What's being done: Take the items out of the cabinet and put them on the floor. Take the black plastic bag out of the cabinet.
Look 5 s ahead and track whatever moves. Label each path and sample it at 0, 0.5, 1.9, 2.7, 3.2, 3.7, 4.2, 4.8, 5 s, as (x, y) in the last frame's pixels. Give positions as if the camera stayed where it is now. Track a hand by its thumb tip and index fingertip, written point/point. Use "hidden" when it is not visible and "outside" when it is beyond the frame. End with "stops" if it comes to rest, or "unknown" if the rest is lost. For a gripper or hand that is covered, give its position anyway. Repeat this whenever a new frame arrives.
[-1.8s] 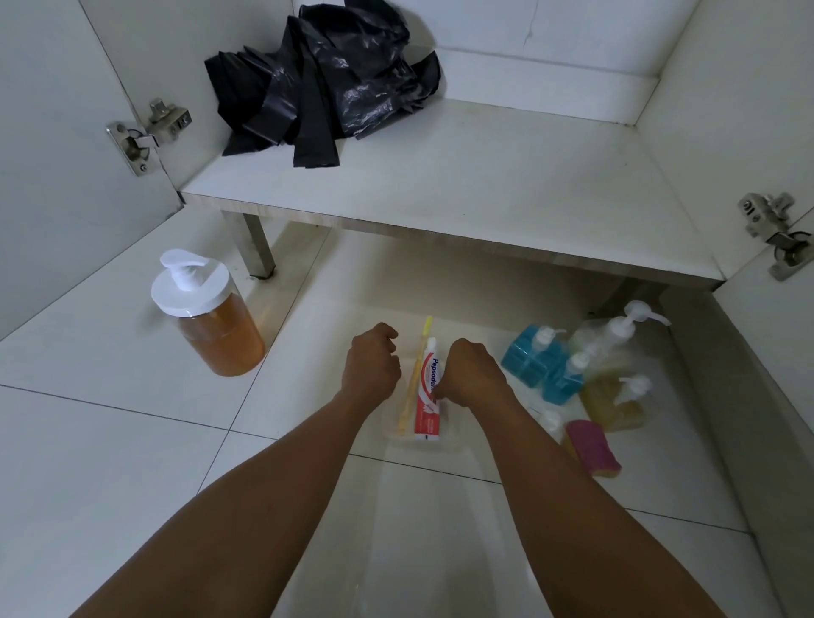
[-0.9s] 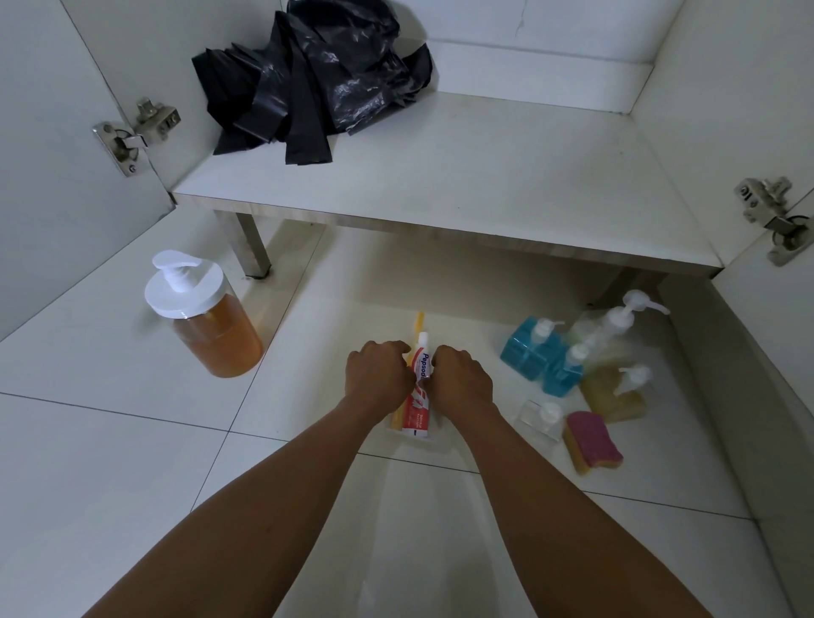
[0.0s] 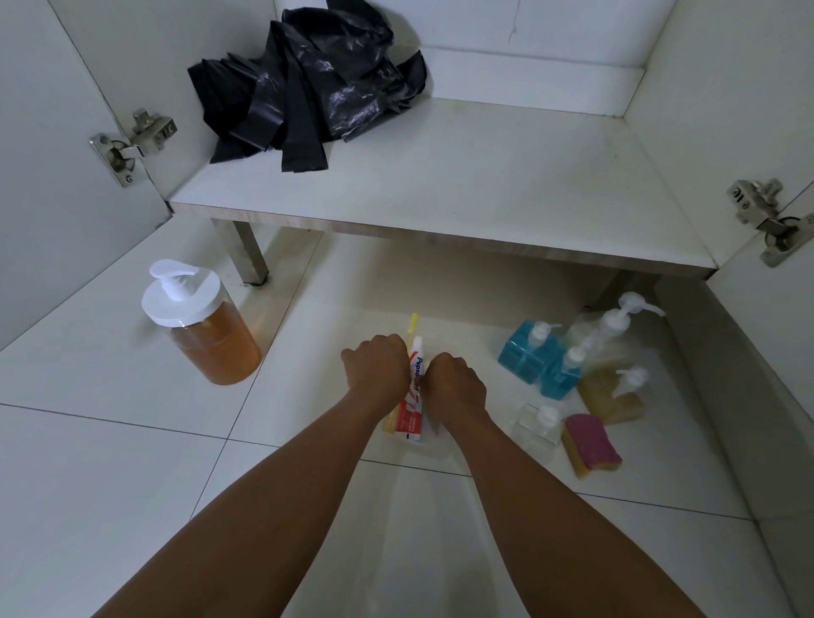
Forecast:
clear plastic tray with toothpaste and toothbrush: (412, 408) (425, 372) stops
black plastic bag: (313, 83) (313, 83) (313, 83) (309, 78) (340, 88) (314, 165) (312, 322) (314, 320) (290, 320)
left hand: (399, 362)/(390, 360) (393, 376)/(386, 370) (316, 163)/(287, 165) (312, 145)/(261, 98) (331, 167)/(321, 152) (325, 265)/(310, 253) (351, 406)/(336, 376) (288, 357)/(257, 355) (371, 340)/(355, 315)
right hand: (419, 374)/(434, 373) (446, 377)/(465, 351) (383, 190)/(380, 176) (318, 138)/(348, 104) (335, 148)/(338, 141) (327, 236)/(355, 171) (336, 359)/(338, 320) (352, 344)/(348, 341) (430, 321)/(423, 310)

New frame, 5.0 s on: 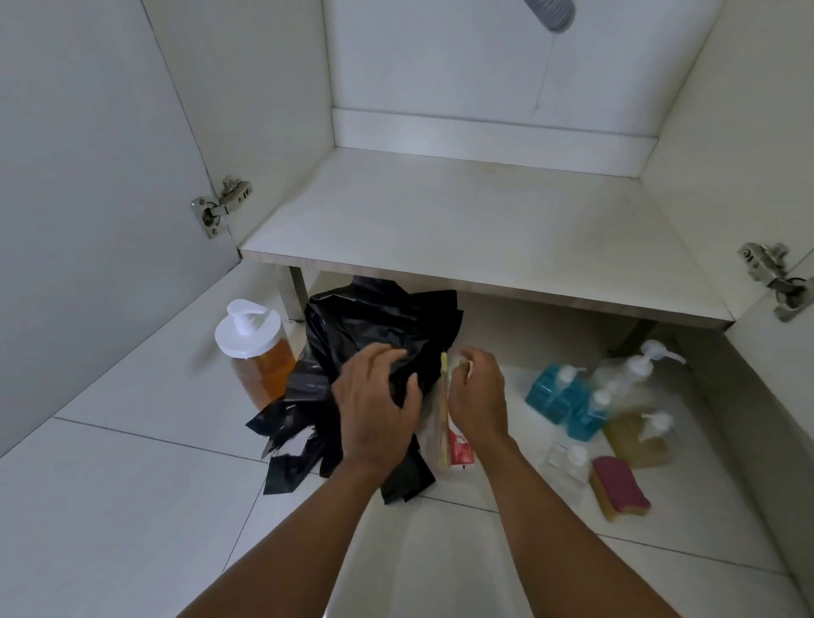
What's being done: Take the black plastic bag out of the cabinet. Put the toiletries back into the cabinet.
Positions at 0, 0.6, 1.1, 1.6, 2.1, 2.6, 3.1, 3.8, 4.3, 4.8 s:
clear plastic tray with toothpaste and toothbrush: (458, 436) (471, 435) (472, 302) outside hidden hidden outside hidden hidden hidden
black plastic bag: (360, 357) (387, 369) stops
left hand: (414, 376)/(400, 353) (450, 414)/(437, 409) (441, 251)/(428, 255) outside unknown
right hand: (465, 361)/(458, 350) (498, 435)/(503, 420) (523, 275)/(523, 265) outside unknown

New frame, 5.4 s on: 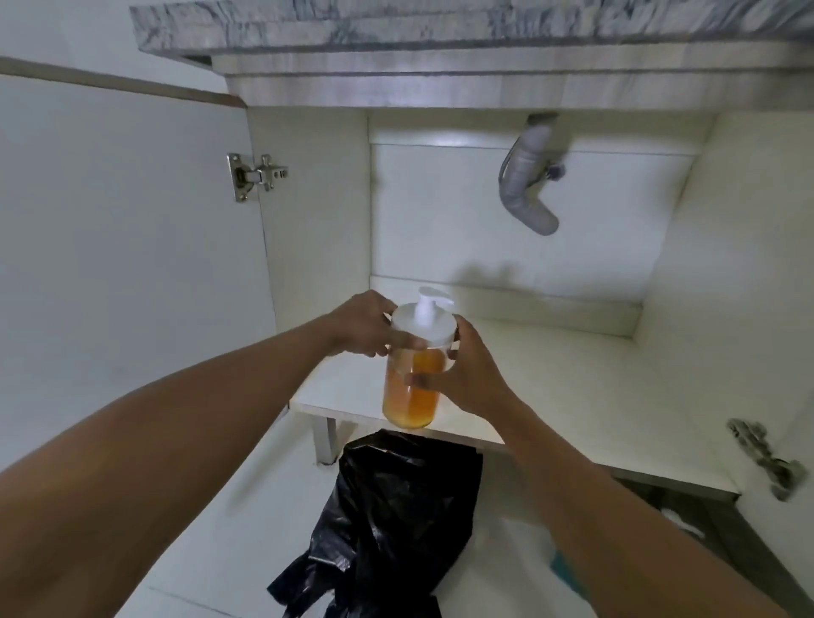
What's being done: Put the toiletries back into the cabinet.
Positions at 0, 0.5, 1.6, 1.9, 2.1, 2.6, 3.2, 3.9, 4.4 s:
large pump bottle of amber liquid: (416, 367) (605, 353) (629, 318) stops
square pump bottle of blue liquid: (566, 570) (566, 570) (566, 570) (566, 570) (566, 570) (566, 570) (566, 570) (566, 570) (585, 554)
left hand: (426, 345)/(409, 337) (619, 317)/(596, 305) (579, 374)/(551, 350) (580, 374)/(552, 349) (579, 374)/(552, 350) (579, 374)/(552, 349) (578, 378)/(549, 360) (596, 538)/(581, 486) (616, 593)/(577, 541)
right hand: (408, 382)/(431, 326) (591, 342)/(628, 305) (620, 297)/(657, 286) (617, 300)/(645, 287) (615, 299)/(641, 287) (615, 306)/(641, 282) (606, 393)/(613, 397) (680, 523)/(697, 509) (633, 546)/(657, 542)

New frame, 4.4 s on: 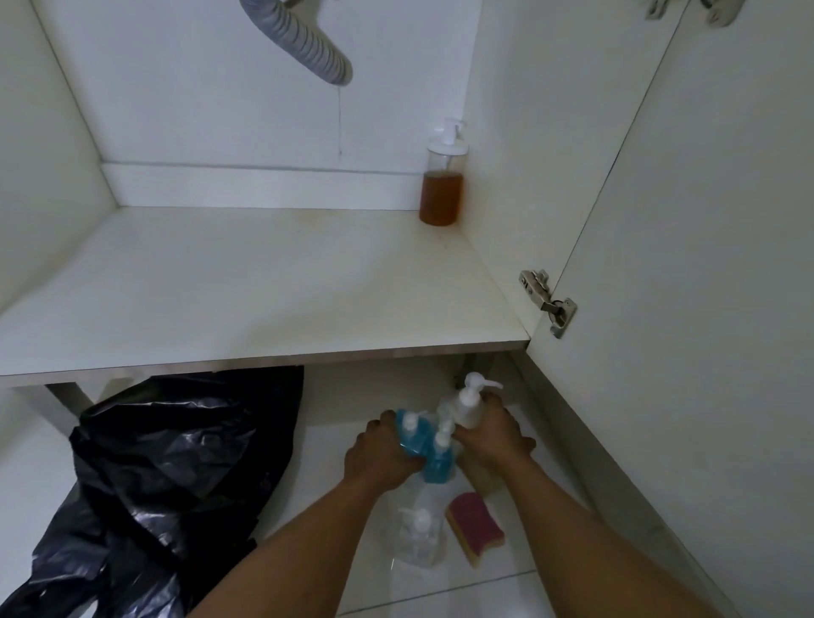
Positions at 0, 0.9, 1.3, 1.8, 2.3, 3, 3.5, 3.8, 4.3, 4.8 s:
square pump bottle of blue liquid: (412, 433) (403, 378) (396, 287) (399, 258) (409, 253) (411, 254) (437, 258) (458, 246) (454, 235) (459, 232)
tall pump bottle of cream liquid: (463, 410) (473, 385) (472, 302) (457, 239) (451, 218) (447, 202) stops
left hand: (433, 463)/(401, 425) (418, 402)/(392, 344) (416, 299)/(382, 262) (411, 262)/(384, 236) (409, 259)/(383, 225) (410, 260)/(385, 231) (418, 268)/(389, 229) (416, 267)/(389, 231) (421, 275)/(408, 261) (411, 295)/(407, 288)
right hand: (447, 416)/(469, 403) (461, 373)/(501, 341) (460, 259)/(502, 250) (446, 212)/(479, 207) (433, 205)/(465, 188) (428, 212)/(427, 197) (431, 259)/(429, 232) (459, 242)/(451, 202) (458, 241)/(455, 223) (458, 302)/(450, 295)

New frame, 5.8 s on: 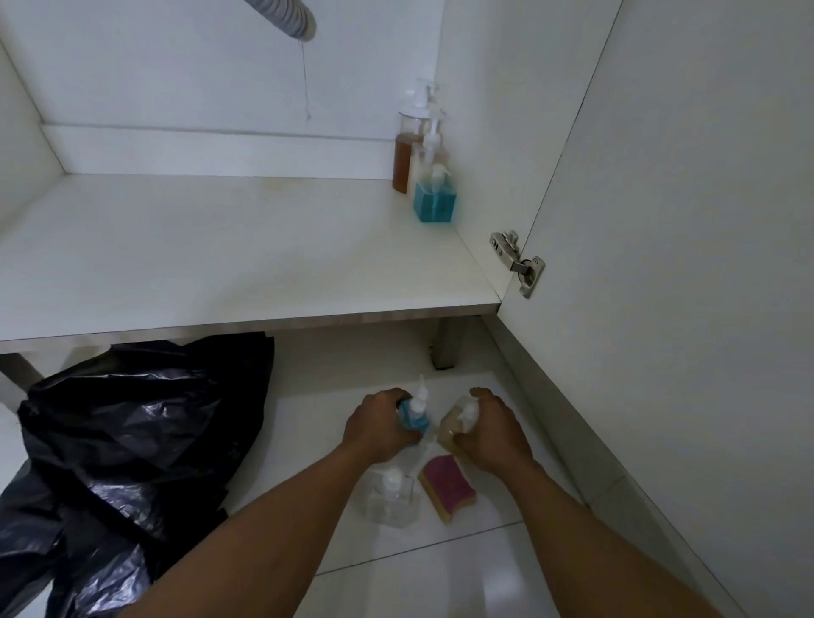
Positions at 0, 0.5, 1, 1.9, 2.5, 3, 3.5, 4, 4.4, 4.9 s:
slim pump bottle of blue liquid: (413, 414) (399, 294) (362, 251) (373, 248) (403, 252) (445, 238) (453, 233) (449, 214) (456, 224) (456, 224)
pump bottle of yellow liquid: (458, 428) (458, 297) (433, 241) (430, 218) stops
left hand: (422, 434)/(408, 396) (418, 302)/(385, 263) (372, 244)/(345, 225) (375, 245)/(351, 220) (391, 264)/(367, 246) (389, 261)/(362, 242) (394, 263)/(365, 241) (401, 276)/(377, 252) (373, 339)/(365, 299) (369, 442)/(379, 413)
right hand: (449, 435)/(470, 391) (450, 293)/(493, 250) (425, 228)/(455, 204) (432, 238)/(435, 208) (392, 237)/(403, 225) (430, 221)/(463, 203) (452, 207)/(466, 194) (439, 227)/(469, 186) (423, 310)/(426, 297) (397, 521)/(389, 468)

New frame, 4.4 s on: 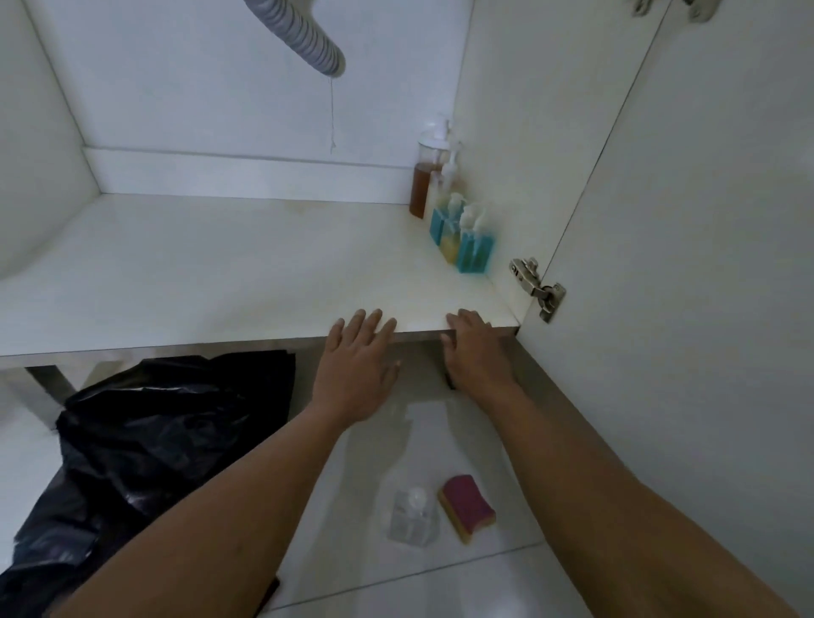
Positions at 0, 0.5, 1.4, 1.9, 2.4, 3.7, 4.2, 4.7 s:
clear pump bottle: (413, 516) (412, 516) (514, 441) (462, 316) (467, 275) (478, 245) stops
pink and yellow sponge: (466, 506) (472, 503) (485, 498) (417, 354) (399, 278) (404, 273) (398, 215) (390, 201)
left hand: (399, 358)/(391, 319) (390, 459)/(400, 430) (504, 536)/(470, 475) (429, 378)/(406, 334) (389, 289)/(393, 264) (393, 291)/(378, 247) (387, 261)/(365, 242) (386, 261)/(365, 240)
right hand: (447, 331)/(448, 318) (420, 539)/(411, 486) (510, 452)/(516, 425) (463, 315)/(473, 294) (462, 262)/(500, 228) (412, 282)/(414, 264) (408, 222)/(409, 219) (403, 211)/(401, 199)

